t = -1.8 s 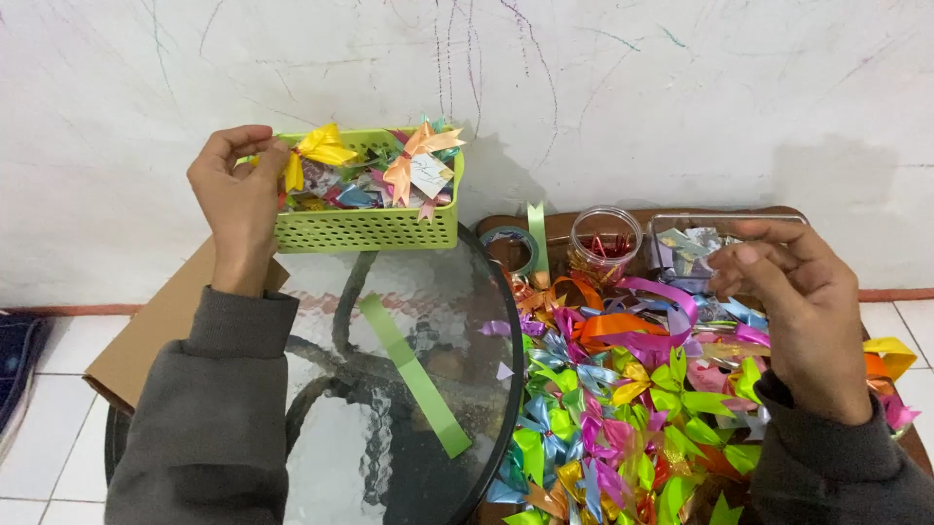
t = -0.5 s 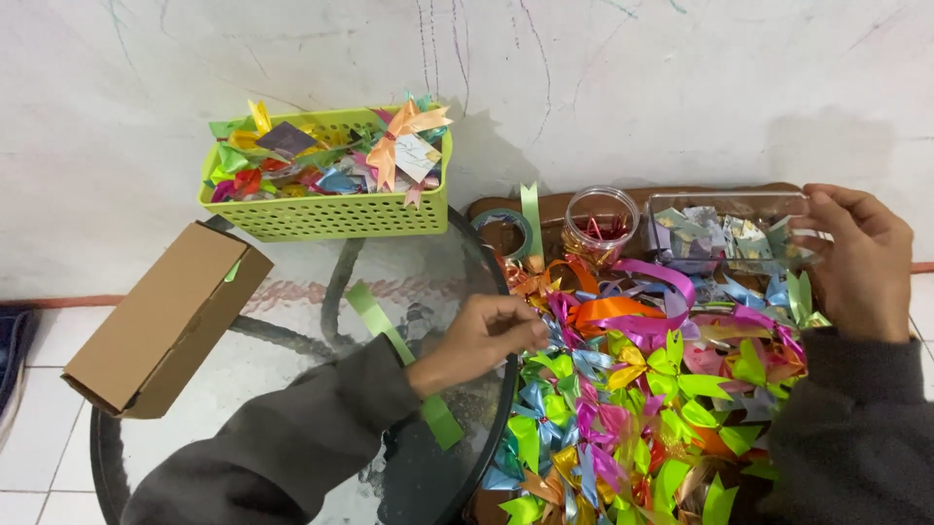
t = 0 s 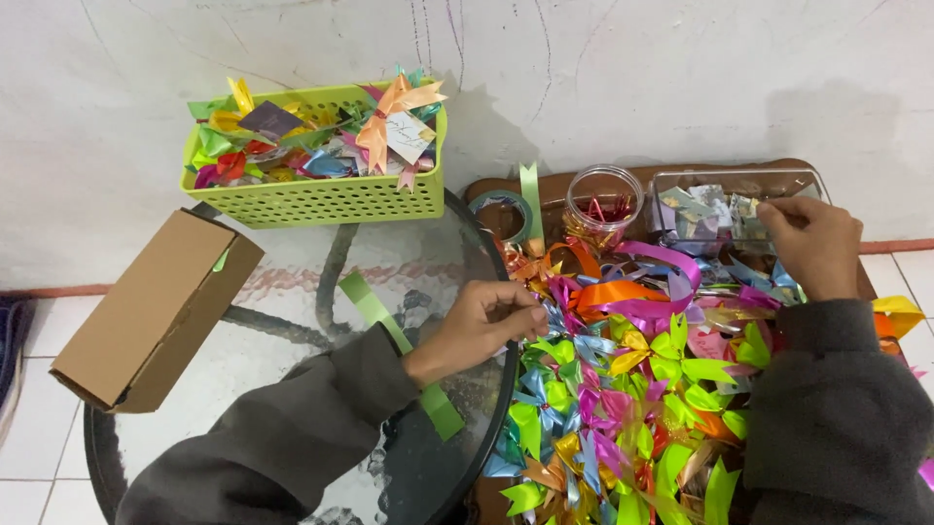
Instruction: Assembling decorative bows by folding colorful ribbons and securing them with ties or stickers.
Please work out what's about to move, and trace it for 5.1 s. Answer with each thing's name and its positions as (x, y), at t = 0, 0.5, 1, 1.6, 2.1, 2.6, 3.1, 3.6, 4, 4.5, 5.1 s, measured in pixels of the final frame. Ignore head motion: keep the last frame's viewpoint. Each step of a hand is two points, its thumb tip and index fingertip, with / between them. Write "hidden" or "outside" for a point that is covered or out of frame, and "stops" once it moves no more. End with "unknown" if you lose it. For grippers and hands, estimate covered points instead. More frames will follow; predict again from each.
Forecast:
small white gift tag: hidden (751, 215) (766, 216) (762, 212) (674, 227) (559, 300) (548, 299) (526, 296) (519, 301) (506, 290) (506, 294)
light blue ribbon bow: hidden hidden hidden hidden hidden hidden hidden hidden (582, 341) (570, 302) (575, 281)
left hand: (542, 316)/(549, 323) (541, 314)/(546, 323) (540, 314)/(545, 325) (543, 315)/(548, 327) (543, 318)/(556, 308) (548, 303)/(535, 315) (544, 297)/(544, 296) (525, 294)/(527, 315) (528, 288)/(509, 332) (519, 279)/(537, 289) (533, 293)/(544, 292)
right hand: (762, 209)/(765, 210) (743, 224)/(753, 220) (780, 215)/(768, 213) (783, 182)/(786, 181) (702, 236)/(691, 198) (582, 316)/(584, 297) (558, 331)/(572, 342) (579, 324)/(563, 319) (575, 356)/(576, 335) (588, 329)/(580, 318) (603, 293)/(583, 282)

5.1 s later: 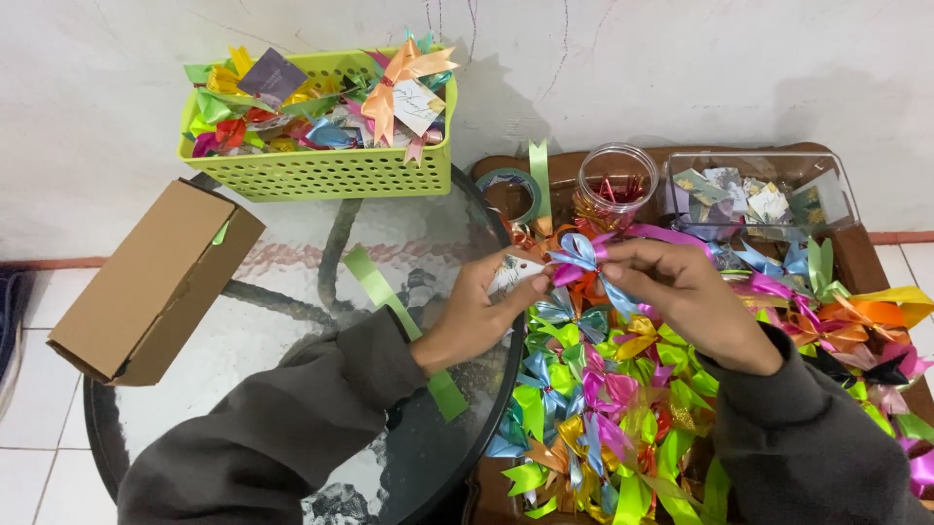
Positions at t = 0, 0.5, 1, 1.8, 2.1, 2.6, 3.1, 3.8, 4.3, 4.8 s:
small white gift tag: (515, 273) (507, 275) (522, 293) (521, 290) (509, 275) stops
light blue ribbon bow: (587, 261) (587, 271) (578, 294) (567, 276) (559, 265) (550, 255) (560, 258) (546, 255) stops
magenta ribbon bow: (569, 262) (540, 239) stops
left hand: (543, 273)/(555, 272) (537, 276)/(545, 268) (563, 302)/(568, 286) (557, 296)/(552, 312) (538, 268)/(539, 290) (541, 270)/(535, 295) (555, 279)/(548, 292) (548, 276)/(535, 299) (544, 272)/(522, 306) (556, 269)/(536, 301)
right hand: (615, 274)/(594, 262) (619, 273)/(603, 268) (585, 309)/(571, 277) (582, 288)/(588, 270) (570, 309)/(571, 302) (535, 325)/(556, 294) (543, 314)/(556, 309) (565, 295)/(563, 295) (566, 298)/(555, 289) (564, 300)/(548, 295)

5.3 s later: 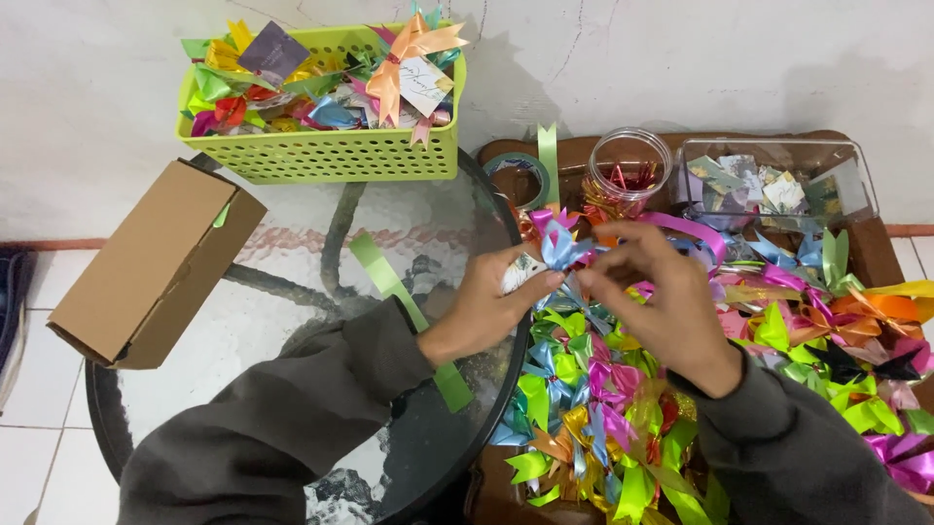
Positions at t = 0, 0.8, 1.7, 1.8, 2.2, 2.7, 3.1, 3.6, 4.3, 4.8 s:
small white gift tag: (521, 271) (518, 271) (524, 276) (525, 275) (519, 282) (521, 290) stops
left hand: (572, 264)/(553, 287) (549, 266)/(545, 286) (558, 273)/(560, 287) (558, 275)/(560, 286) (557, 271)/(567, 265) (557, 280)/(565, 277) stops
right hand: (584, 283)/(595, 237) (574, 289)/(586, 299) (577, 277)/(578, 282) (577, 274)/(580, 279) (579, 277)/(583, 278) (577, 282)/(578, 278) stops

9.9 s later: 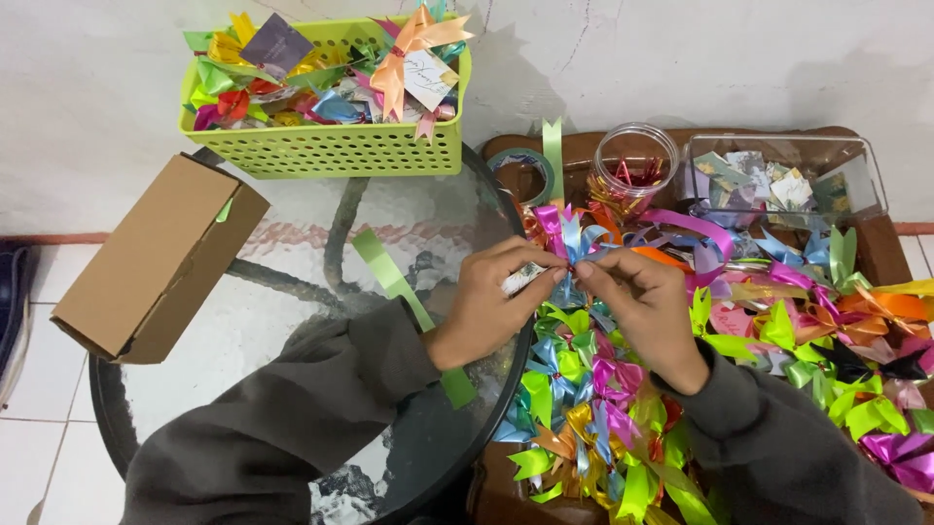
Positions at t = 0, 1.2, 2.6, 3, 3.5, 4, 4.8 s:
small white gift tag: (522, 279) (522, 281) (527, 269) (531, 272) (525, 272) (526, 275) (511, 259)
left hand: (557, 269)/(568, 262) (558, 271)/(571, 262) (579, 284)/(575, 270) (575, 294)/(569, 285) (574, 281)/(569, 271) (569, 277)/(569, 270) (540, 248)/(568, 244)
right hand: (578, 270)/(574, 282) (579, 273)/(576, 274) (568, 279)/(573, 272) (567, 279)/(576, 283) (576, 279)/(578, 266) (570, 280)/(570, 285) (590, 272)/(591, 273)

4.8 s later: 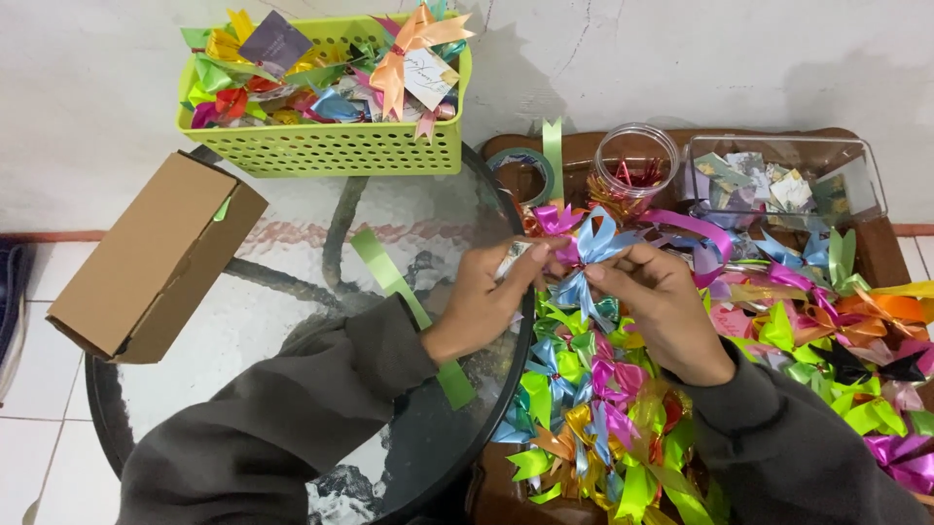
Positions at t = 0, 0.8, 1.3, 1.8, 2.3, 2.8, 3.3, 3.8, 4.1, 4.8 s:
small white gift tag: (511, 260) (551, 259) (555, 264) (562, 253) (569, 255) (571, 267) (572, 270) (573, 267) (578, 269) (610, 261)
left hand: (540, 248)/(568, 244) (546, 251)/(564, 238) (561, 260)/(570, 243) (560, 265)/(565, 243) (559, 260)/(576, 243) (564, 269)/(576, 255) (568, 273)/(577, 262) (569, 274)/(574, 266) (567, 274)/(581, 265) (571, 282)/(575, 273)
right hand: (590, 273)/(591, 274) (567, 280)/(565, 275) (577, 275)/(579, 275) (587, 270)/(589, 275) (586, 271)/(591, 275) (584, 272)/(587, 271) (582, 269)/(589, 267) (581, 272)/(581, 272) (580, 272)/(592, 263) (581, 280)/(593, 237)

